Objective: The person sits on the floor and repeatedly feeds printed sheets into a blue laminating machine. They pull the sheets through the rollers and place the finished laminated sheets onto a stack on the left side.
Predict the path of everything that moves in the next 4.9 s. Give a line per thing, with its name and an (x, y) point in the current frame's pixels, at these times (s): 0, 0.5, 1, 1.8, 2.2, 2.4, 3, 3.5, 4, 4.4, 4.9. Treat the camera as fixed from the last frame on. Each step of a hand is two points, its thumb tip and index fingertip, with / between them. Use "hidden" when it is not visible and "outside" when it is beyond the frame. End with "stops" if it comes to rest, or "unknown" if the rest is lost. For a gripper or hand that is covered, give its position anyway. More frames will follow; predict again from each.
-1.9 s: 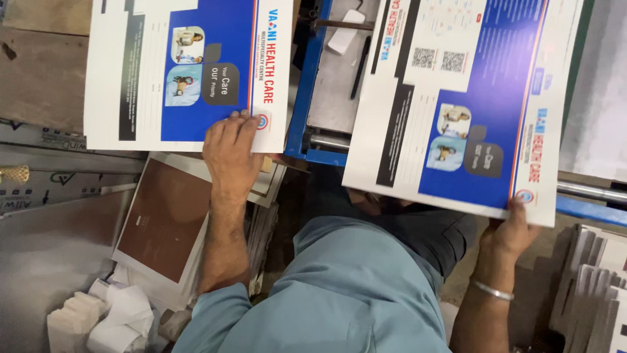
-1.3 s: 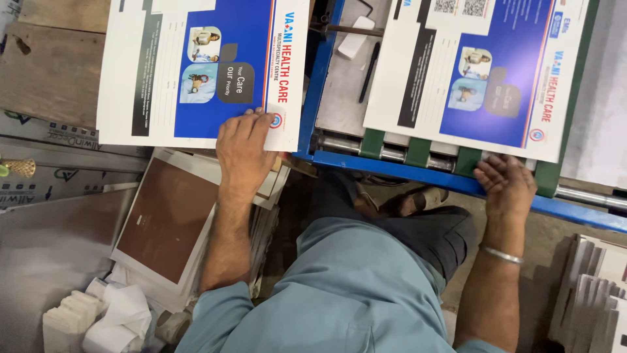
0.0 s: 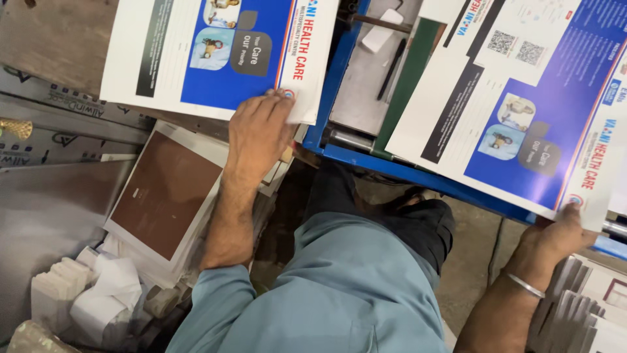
blue and white printed sheet: (529, 88) (504, 116) (519, 73) (557, 30) (557, 30) (557, 30) hidden hidden hidden hidden hidden
blue and white printed sheet: (220, 34) (220, 34) (220, 34) (225, 24) (364, 49) (429, 62) (497, 115) (509, 83) (518, 41) stops
blue and white printed sheet: hidden hidden hidden hidden (223, 13) (223, 13) (223, 13) (223, 13) (230, 21) (324, 51) (483, 58)
left hand: (289, 118)/(290, 95) (293, 122)/(294, 96) (291, 125)/(290, 99) (271, 116)/(279, 86) (386, 187)/(389, 141) (330, 149)/(317, 102) (288, 123)/(286, 98) (290, 124)/(289, 99) (275, 123)/(280, 93) (386, 174)/(396, 145) (298, 128)/(284, 82)
right hand: (578, 202)/(593, 195) (525, 236)/(537, 225) (549, 176)/(555, 166) (515, 145)/(507, 140) (447, 151)/(450, 134) (515, 159)/(530, 141) (532, 228)/(545, 216) (545, 183)/(554, 175) (510, 175)/(501, 170) (410, 167)/(401, 147) (549, 167)/(570, 155)

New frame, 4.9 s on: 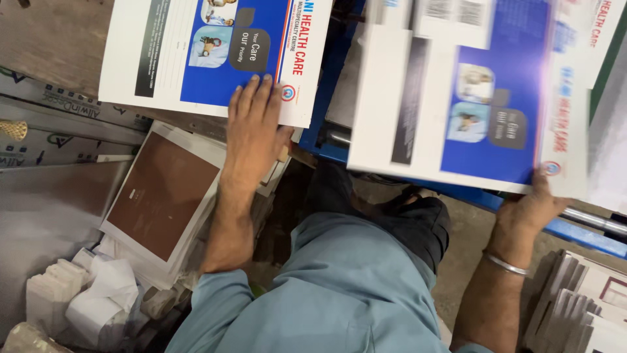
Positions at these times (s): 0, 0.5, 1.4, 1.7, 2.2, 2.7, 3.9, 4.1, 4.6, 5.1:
blue and white printed sheet: (475, 59) (487, 106) (497, 62) (509, 38) (509, 38) hidden hidden hidden hidden hidden
blue and white printed sheet: (216, 29) (216, 29) (216, 29) (208, 38) (371, 52) (501, 88) (494, 70) (494, 53) (523, 29) (523, 29)
blue and white printed sheet: hidden hidden hidden hidden (202, 33) (202, 33) (202, 33) (202, 33) (226, 29) (388, 50)
left hand: (296, 130)/(281, 85) (282, 126)/(282, 96) (280, 127)/(280, 104) (248, 105)/(249, 76) (358, 172)/(351, 128) (286, 111)/(282, 94) (283, 121)/(282, 103) (285, 126)/(283, 104) (282, 120)/(289, 86) (336, 156)/(324, 113)
right hand: (543, 165)/(563, 153) (529, 219)/(546, 209) (515, 174)/(506, 167) (477, 175)/(470, 163) (457, 153)/(465, 136) (550, 192)/(562, 179) (538, 167)/(540, 158) (533, 165)/(524, 159) (449, 162)/(439, 149) (488, 147)/(494, 130)

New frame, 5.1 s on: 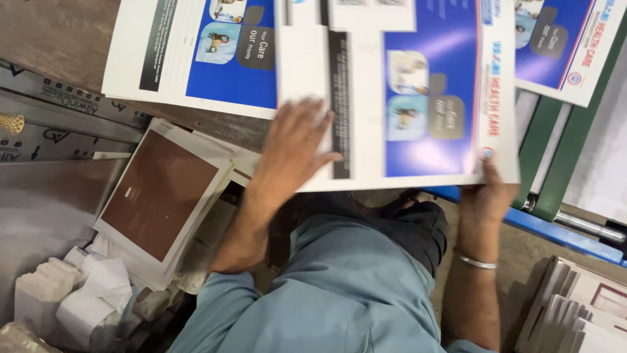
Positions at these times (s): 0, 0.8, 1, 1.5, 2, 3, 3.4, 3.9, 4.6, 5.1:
blue and white printed sheet: (397, 54) (483, 124) (482, 116) (500, 67) (510, 44) hidden hidden hidden hidden hidden
blue and white printed sheet: (206, 29) (206, 29) (206, 29) (206, 29) (237, 5) (513, 77) (490, 118) (501, 84) (542, 38) (542, 38)
blue and white printed sheet: hidden hidden hidden hidden hidden (234, 9) (234, 9) (234, 9) outside (365, 47)
left hand: (339, 158)/(329, 115) (291, 129)/(286, 95) (287, 122)/(285, 93) (289, 123)/(285, 100) (253, 104)/(259, 78) (291, 125)/(284, 93) (283, 123)/(283, 102) (286, 124)/(284, 104) (265, 106)/(262, 87) (390, 194)/(398, 161)
right hand: (489, 153)/(495, 136) (525, 235)/(536, 223) (526, 225)/(537, 215) (546, 168)/(551, 161) (494, 178)/(488, 170) (563, 181)/(576, 177) (525, 227)/(539, 216) (537, 187)/(550, 183) (489, 178)/(482, 170) (413, 159)/(408, 142)

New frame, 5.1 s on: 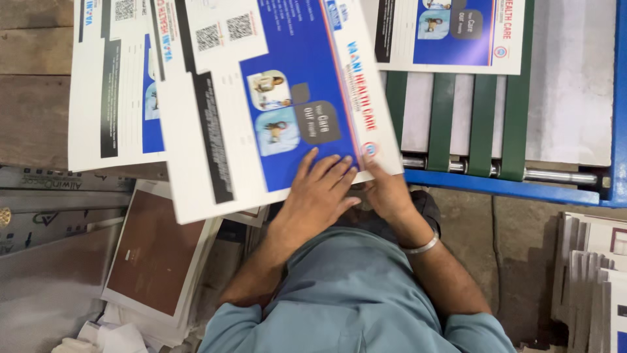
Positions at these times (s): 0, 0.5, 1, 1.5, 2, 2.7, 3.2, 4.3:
blue and white printed sheet: (269, 78) (430, 58) (415, 110) (415, 61) (447, 21) (447, 21) hidden hidden
blue and white printed sheet: (122, 64) (122, 64) (122, 64) (122, 64) (162, 57) (340, 77) (441, 76) (427, 43)
left hand: (353, 198)/(351, 164) (247, 158)/(234, 127) (243, 158)/(235, 138) (243, 157)/(235, 140) (220, 154)/(217, 132) (288, 171)/(266, 135) (250, 154)/(238, 132) (247, 163)/(235, 137)
right hand: (371, 158)/(364, 143) (504, 143)/(522, 127) (494, 202)/(504, 187) (500, 140)/(507, 129) (450, 150)/(444, 145) (443, 143)/(447, 127) (511, 167)/(523, 153) (483, 140)/(477, 138)

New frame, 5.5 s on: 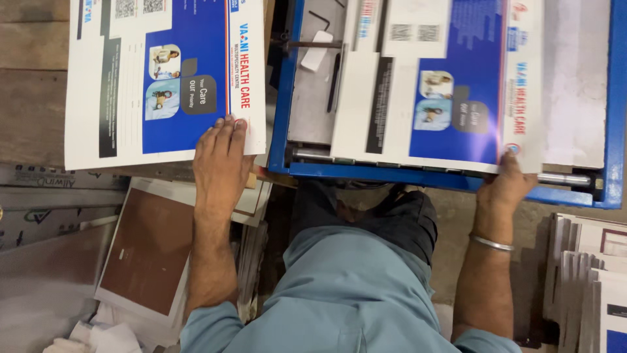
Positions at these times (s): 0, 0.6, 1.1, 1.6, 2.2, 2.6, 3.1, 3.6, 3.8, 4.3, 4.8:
blue and white printed sheet: (441, 61) (420, 116) (427, 70) (449, 30) (449, 30) hidden hidden hidden hidden hidden hidden
blue and white printed sheet: (165, 49) (165, 49) (165, 49) (164, 53) (301, 63) (441, 58) (433, 114) (430, 75) (433, 56) (451, 23) (451, 23)
blue and white printed sheet: hidden hidden hidden hidden (162, 63) (162, 63) (162, 63) (162, 63) (162, 63) (170, 38) (290, 55)
left hand: (249, 151)/(241, 121) (251, 150)/(239, 124) (251, 151)/(241, 129) (218, 147)/(220, 119) (340, 190)/(331, 148) (251, 150)/(239, 118) (249, 153)/(242, 129) (250, 151)/(241, 131) (250, 152)/(243, 128) (209, 142)/(207, 118) (343, 192)/(341, 153)
right hand: (509, 148)/(523, 136) (493, 212)/(503, 199) (498, 150)/(506, 140) (471, 155)/(463, 152) (387, 156)/(384, 141) (502, 147)/(516, 134) (498, 211)/(508, 196) (497, 159)/(505, 147) (488, 144)/(491, 137) (447, 158)/(440, 152) (357, 161)/(353, 145)

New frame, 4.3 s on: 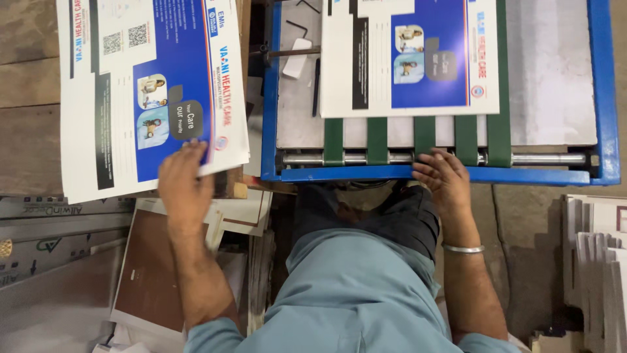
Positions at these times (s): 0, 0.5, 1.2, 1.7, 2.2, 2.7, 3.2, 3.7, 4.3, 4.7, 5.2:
blue and white printed sheet: (149, 74) (262, 77) (421, 78) (412, 98) (408, 57) (422, 36) (422, 36) hidden hidden hidden hidden
blue and white printed sheet: hidden (126, 104) (126, 104) (126, 104) (126, 104) (149, 81) (281, 83) (425, 59) (414, 97) (418, 58) (407, 32)
blue and white printed sheet: hidden hidden hidden hidden hidden hidden (132, 100) (132, 100) (132, 100) (132, 100) (111, 118)
left hand: (202, 164)/(198, 141) (337, 199)/(330, 162) (234, 162)/(224, 140) (239, 164)/(229, 142) (237, 167)/(229, 148) (197, 155)/(189, 137) (319, 194)/(305, 160) (241, 165)/(229, 141) (238, 166)/(227, 150) (240, 166)/(228, 150) (195, 157)/(193, 139)
right hand: (440, 155)/(433, 149) (349, 167)/(344, 152) (504, 158)/(513, 142) (491, 184)/(501, 169) (480, 130)/(472, 126) (421, 151)/(413, 143) (399, 145)/(400, 128) (513, 135)/(525, 120) (495, 181)/(503, 166) (496, 129)/(499, 119) (430, 147)/(422, 142)

